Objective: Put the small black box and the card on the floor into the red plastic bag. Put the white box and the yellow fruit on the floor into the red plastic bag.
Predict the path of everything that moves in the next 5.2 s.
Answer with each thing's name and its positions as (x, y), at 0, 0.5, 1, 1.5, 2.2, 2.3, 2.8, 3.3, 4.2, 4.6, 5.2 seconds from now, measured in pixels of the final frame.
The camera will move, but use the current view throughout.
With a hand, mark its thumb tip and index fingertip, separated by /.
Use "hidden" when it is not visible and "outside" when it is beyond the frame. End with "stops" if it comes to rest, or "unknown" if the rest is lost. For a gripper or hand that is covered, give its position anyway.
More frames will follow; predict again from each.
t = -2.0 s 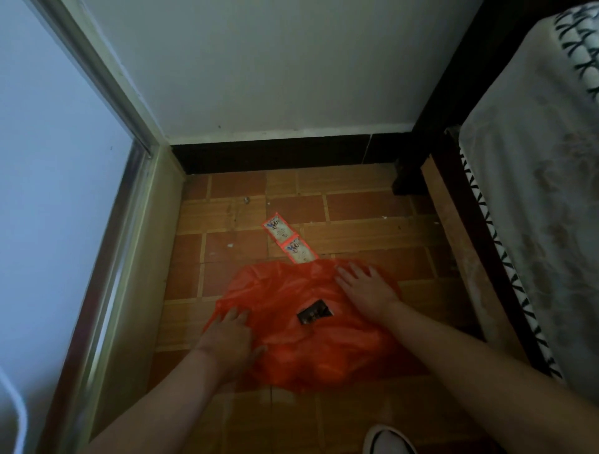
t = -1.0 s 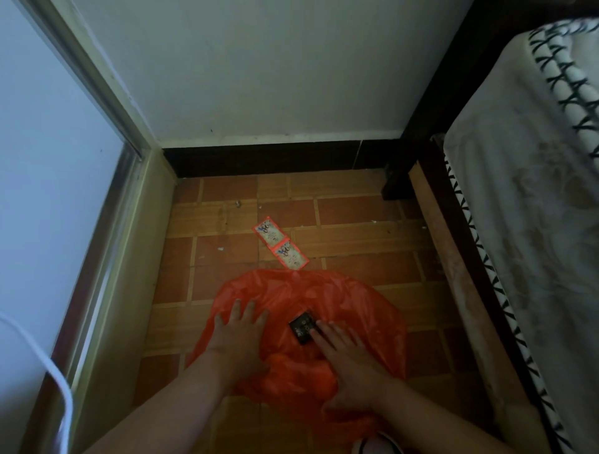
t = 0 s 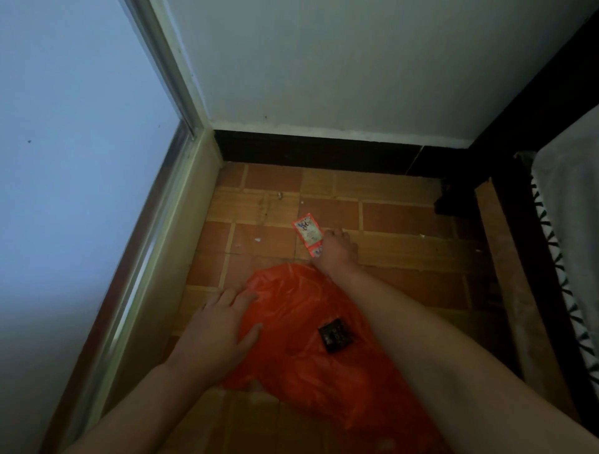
red plastic bag: (314, 351) (318, 352) (340, 363) (331, 359) (338, 353) (334, 355) (334, 348) (333, 350) (412, 436) hidden hidden
small black box: (335, 335) (335, 335) (335, 335) (335, 335) (335, 335) (335, 335) (335, 335) (335, 335) (346, 356) hidden hidden
red-edged card: (312, 236) (318, 232) (347, 307) (350, 314) (314, 340) (306, 339) (301, 348) (301, 348) (287, 387) hidden hidden
left hand: (261, 322)/(259, 289) (264, 309)/(261, 285) (327, 301)/(324, 274) (335, 322)/(334, 315) (282, 323)/(290, 313) (277, 325)/(284, 316) (287, 409)/(282, 344) (242, 355)/(257, 326) (248, 352)/(242, 334) unknown
right hand: (310, 258)/(325, 240) (321, 237)/(320, 235) (343, 303)/(348, 297) (352, 321)/(357, 306) (322, 338)/(316, 328) (317, 334)/(310, 327) (325, 416)/(323, 373) (348, 417)/(343, 406) (507, 307)/(482, 272) unknown

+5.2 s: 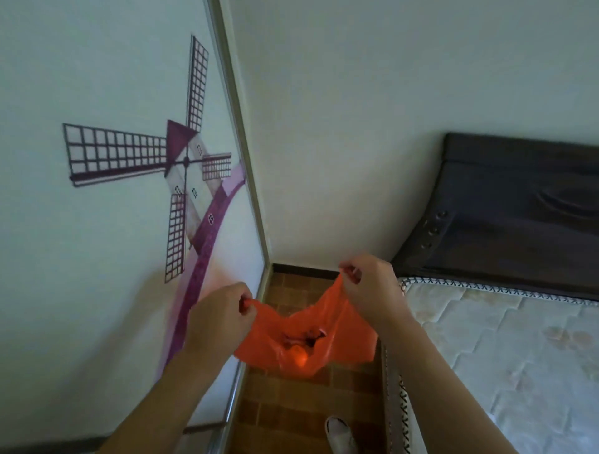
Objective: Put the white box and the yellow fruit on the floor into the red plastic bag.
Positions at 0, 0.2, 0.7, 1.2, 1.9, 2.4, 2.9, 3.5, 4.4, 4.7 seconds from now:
red plastic bag: (304, 337) (300, 327) (271, 313) (172, 449) hidden hidden hidden hidden hidden hidden
small black box: (310, 341) (311, 336) (280, 316) (182, 433) hidden hidden hidden hidden hidden hidden
left hand: (251, 303)/(251, 303) (230, 275)/(229, 275) (180, 298)/(175, 300) outside unknown
right hand: (349, 276)/(339, 267) (345, 242)/(333, 234) (275, 226)/(261, 224) (146, 314)/(124, 319) unknown

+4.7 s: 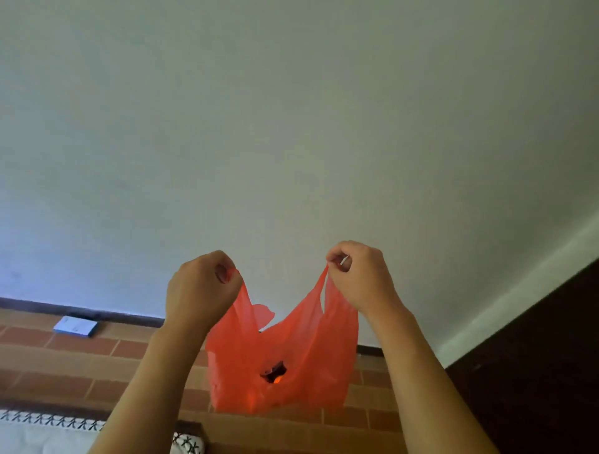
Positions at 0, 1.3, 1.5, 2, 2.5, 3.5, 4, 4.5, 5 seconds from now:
red plastic bag: (283, 358) (195, 231) (185, 222) (163, 205) (101, 222) outside outside outside (8, 329)
small black box: (274, 373) (191, 242) (187, 231) (166, 207) (104, 231) outside outside outside outside
round orange fruit: hidden hidden hidden hidden hidden hidden hidden outside (9, 329)
left hand: (233, 276)/(233, 276) (144, 207)/(143, 204) (131, 202)/(132, 198) (110, 200)/(107, 198) (33, 217)/(32, 214) outside outside outside outside
right hand: (335, 265)/(329, 262) (205, 178)/(200, 177) (186, 177)/(180, 176) (154, 170)/(149, 169) (83, 181)/(79, 181) outside outside outside (18, 307)/(14, 308)

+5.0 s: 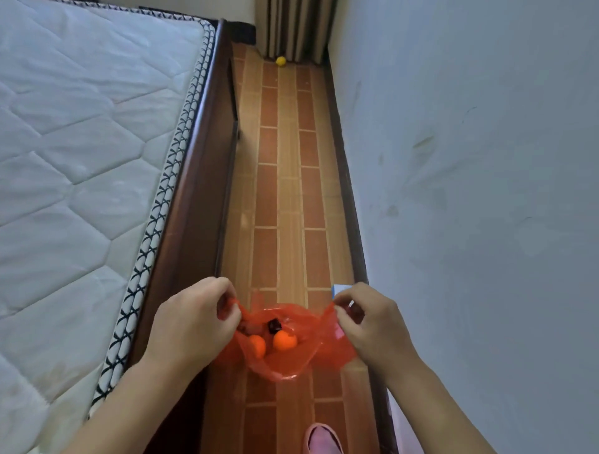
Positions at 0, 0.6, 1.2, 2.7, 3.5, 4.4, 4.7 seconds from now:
red plastic bag: (284, 343) (276, 377) (278, 398) (282, 374) (284, 373) (285, 373) (285, 378)
white box with blue sides: (342, 301) (342, 301) (342, 301) (342, 301) (344, 310) (334, 292) (300, 327)
round orange fruit: (285, 341) (289, 353) hidden hidden (286, 338) stops
round orange fruit: (256, 346) (251, 369) hidden (261, 350) stops
left hand: (235, 310)/(230, 306) (247, 346)/(251, 347) (258, 394)/(251, 361) (246, 354)/(252, 323) (276, 349)/(277, 321) (273, 348)/(271, 326) (263, 350)/(257, 329)
right hand: (340, 310)/(334, 311) (274, 359)/(280, 341) (272, 396)/(270, 347) (290, 369)/(288, 327) (336, 322)/(351, 307) (328, 308)/(343, 283) (307, 344)/(307, 313)

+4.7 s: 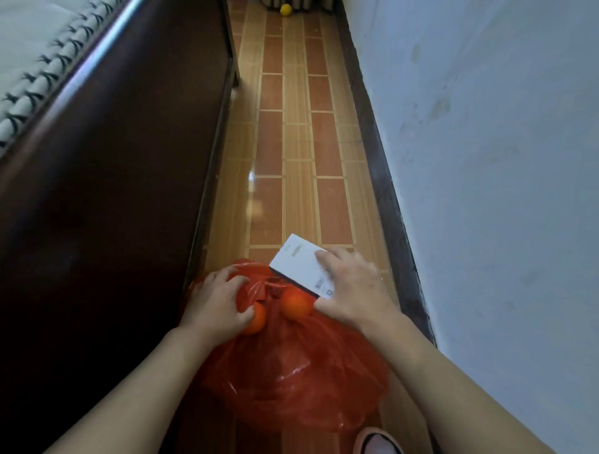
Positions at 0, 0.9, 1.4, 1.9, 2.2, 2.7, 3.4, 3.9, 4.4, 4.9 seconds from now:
red plastic bag: (288, 351) (285, 356) (282, 354) (285, 348) (283, 347) (284, 351) (283, 348) (282, 343) (301, 307) hidden
white box with blue sides: (306, 267) (247, 357) (267, 350) (267, 350) (267, 350) (267, 350) (267, 350) (268, 342) (265, 288) hidden
round orange fruit: (297, 303) (297, 303) (297, 303) (297, 303) (297, 303) hidden hidden (293, 302) (296, 269) hidden
left hand: (255, 309)/(249, 284) (226, 296)/(242, 286) (251, 333)/(252, 304) (241, 275)/(247, 277) (240, 281)/(253, 285) (275, 291)/(272, 289) (274, 289)/(270, 288) (273, 283)/(266, 279) (197, 252)/(167, 252) unknown
right hand: (318, 299)/(319, 257) (272, 361)/(257, 336) (300, 350)/(304, 321) (311, 300)/(311, 283) (293, 290)/(290, 273) (288, 290)/(285, 278) (291, 321)/(286, 289) (314, 263)/(311, 256) (437, 222)/(418, 219) unknown

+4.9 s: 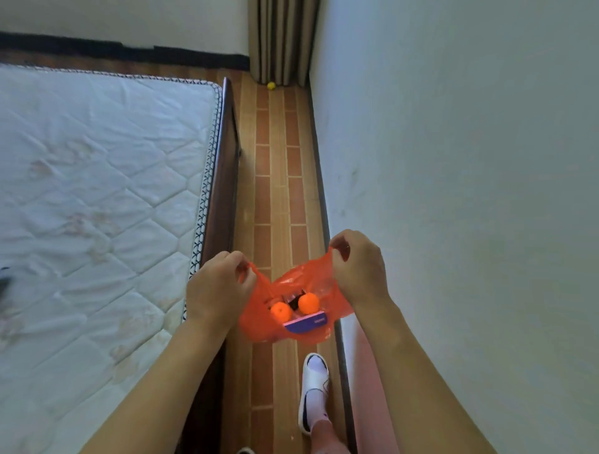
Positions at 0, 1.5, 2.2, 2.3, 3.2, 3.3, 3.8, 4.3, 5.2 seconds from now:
red plastic bag: (292, 301) (368, 39) outside outside outside outside outside outside outside
small black box: (294, 302) (364, 72) outside outside outside outside outside outside hidden
white box with blue sides: (305, 322) hidden outside outside outside outside outside outside outside
round orange fruit: (309, 303) hidden outside outside outside outside outside hidden hidden
round orange fruit: (281, 313) hidden outside outside outside outside outside hidden hidden
left hand: (251, 270)/(247, 270) outside outside outside outside outside outside outside outside
right hand: (340, 250)/(332, 246) outside outside outside outside outside outside outside outside

